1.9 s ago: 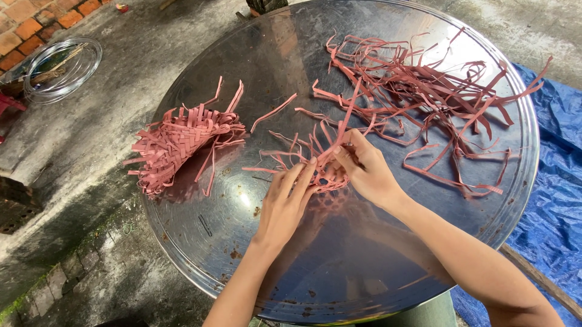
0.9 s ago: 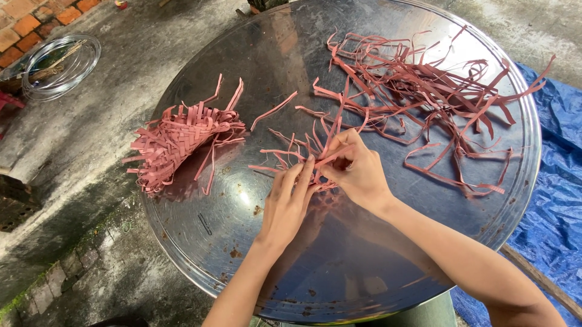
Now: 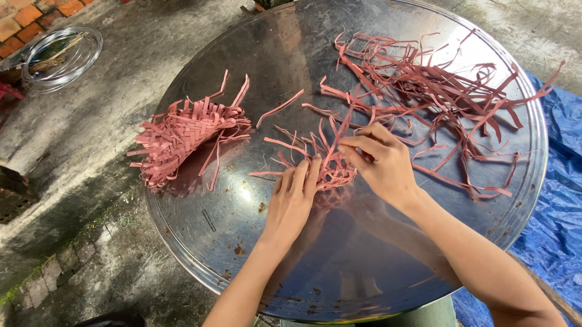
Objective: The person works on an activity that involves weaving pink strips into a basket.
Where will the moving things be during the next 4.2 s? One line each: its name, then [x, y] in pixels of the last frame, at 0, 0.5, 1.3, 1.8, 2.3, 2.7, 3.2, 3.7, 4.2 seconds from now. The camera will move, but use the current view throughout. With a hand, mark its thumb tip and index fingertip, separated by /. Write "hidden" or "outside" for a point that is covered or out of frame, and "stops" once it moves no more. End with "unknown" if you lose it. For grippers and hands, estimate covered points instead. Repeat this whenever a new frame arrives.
small open-weave pink basket: [329, 170] [329, 172] [317, 172] [315, 170] [315, 172] [313, 177] stops
left hand: [325, 184]/[319, 156] [331, 186]/[319, 158] [317, 180]/[311, 160] [317, 179]/[310, 156] [321, 185]/[314, 171] [321, 188]/[319, 176] [312, 189]/[320, 178] [299, 179]/[303, 175] [310, 182]/[313, 182]
right hand: [343, 145]/[343, 142] [333, 158]/[336, 155] [319, 175]/[323, 170] [326, 162]/[326, 155] [324, 167]/[322, 169] [318, 178]/[324, 175] [320, 185]/[327, 184] [327, 177]/[330, 174] [322, 180]/[324, 184]

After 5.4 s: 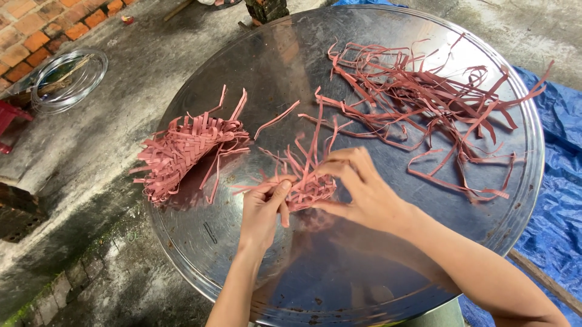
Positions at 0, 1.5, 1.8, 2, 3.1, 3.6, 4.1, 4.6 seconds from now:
small open-weave pink basket: [306, 188] [314, 180] [315, 180] [320, 180] [314, 178] [307, 180] stops
left hand: [286, 185]/[293, 181] [312, 186]/[306, 166] [319, 191]/[319, 170] [321, 192]/[325, 173] [315, 190]/[314, 169] [305, 186]/[302, 174] [300, 184]/[302, 171] [299, 184]/[305, 172]
right hand: [312, 203]/[316, 169] [315, 171]/[314, 164] [321, 166]/[317, 162] [327, 163]/[319, 157] [321, 166]/[309, 148] [308, 184]/[309, 174] [308, 184]/[307, 166] [309, 184]/[305, 173]

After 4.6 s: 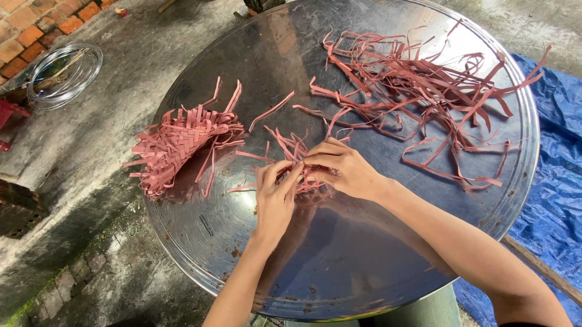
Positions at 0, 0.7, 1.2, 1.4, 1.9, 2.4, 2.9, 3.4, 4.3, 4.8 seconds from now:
small open-weave pink basket: [306, 174] [311, 166] [316, 162] [311, 165] [299, 163] [296, 163] [299, 163] [300, 162] [301, 171] [300, 171]
left hand: [296, 175]/[302, 163] [295, 175]/[301, 157] [297, 177]/[300, 161] [286, 174]/[289, 159] [300, 174]/[281, 154] [299, 170]/[283, 156] [298, 173]/[297, 162] [303, 173]/[297, 162] [310, 182]/[301, 181] [308, 184]/[299, 183]
right hand: [306, 175]/[302, 164] [340, 141]/[330, 134] [334, 145]/[325, 143] [319, 169]/[317, 140] [310, 168]/[309, 150] [309, 163]/[306, 149] [312, 156]/[316, 154] [313, 163]/[314, 162] [315, 177]/[318, 177] [315, 180]/[317, 181]

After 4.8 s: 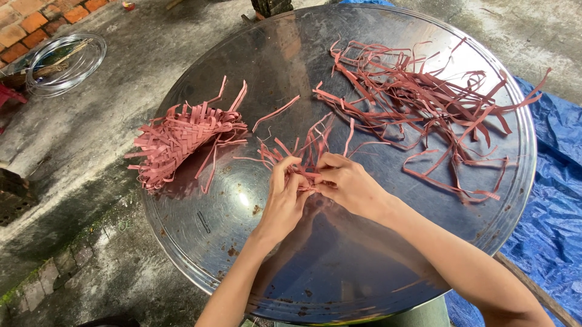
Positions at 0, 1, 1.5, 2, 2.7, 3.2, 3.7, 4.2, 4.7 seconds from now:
small open-weave pink basket: [306, 176] [307, 176] [304, 170] [306, 169] [310, 172] [309, 166] [301, 166] [300, 160] [309, 165]
left hand: [313, 189]/[304, 188] [314, 187]/[304, 184] [303, 174]/[300, 170] [303, 175]/[308, 172] [307, 176]/[313, 172] [315, 177]/[314, 152] [306, 173]/[307, 163] [309, 173]/[282, 164] [314, 177]/[303, 157]
right hand: [321, 186]/[323, 187] [326, 194]/[326, 194] [330, 169]/[325, 158] [327, 169]/[320, 173] [321, 175]/[326, 174] [325, 172]/[326, 156] [319, 172]/[320, 164] [329, 161]/[327, 147] [328, 161]/[329, 148]

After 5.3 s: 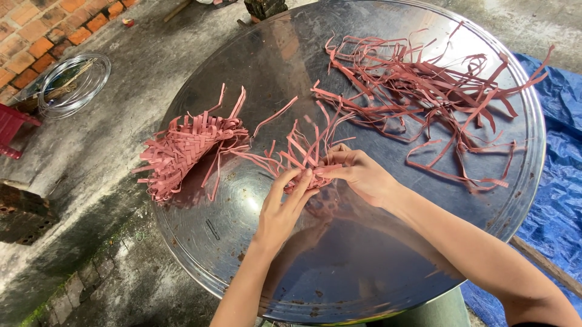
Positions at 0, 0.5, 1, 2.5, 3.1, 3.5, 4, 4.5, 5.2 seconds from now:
left hand: [313, 188]/[311, 170] [316, 185]/[317, 169] [296, 185]/[269, 157] [312, 189]/[303, 172] [313, 190]/[306, 175] [314, 188]/[300, 176] [307, 180]/[304, 173] [302, 177]/[302, 168] [304, 174]/[304, 169]
right hand: [315, 175]/[314, 174] [313, 180]/[315, 177] [325, 160]/[324, 159] [318, 164]/[313, 163] [312, 175]/[318, 167] [315, 174]/[321, 164] [319, 168]/[313, 164] [319, 162]/[307, 160] [315, 163]/[307, 161]

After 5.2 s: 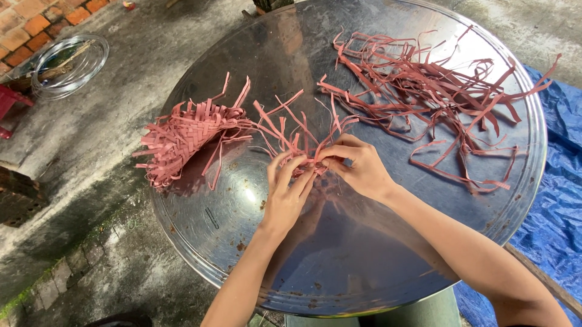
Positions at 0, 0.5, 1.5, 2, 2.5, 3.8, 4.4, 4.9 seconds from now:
left hand: [313, 171]/[314, 165] [313, 171]/[311, 168] [322, 177]/[295, 156] [302, 169]/[304, 170] [311, 174]/[306, 160] [315, 176]/[308, 160] [315, 177]/[310, 164] [318, 176]/[313, 164]
right hand: [324, 160]/[316, 157] [315, 165]/[316, 159] [313, 166]/[319, 164] [315, 174]/[320, 169] [321, 168]/[326, 162] [331, 157]/[334, 157] [322, 163]/[326, 162] [323, 167]/[327, 160]

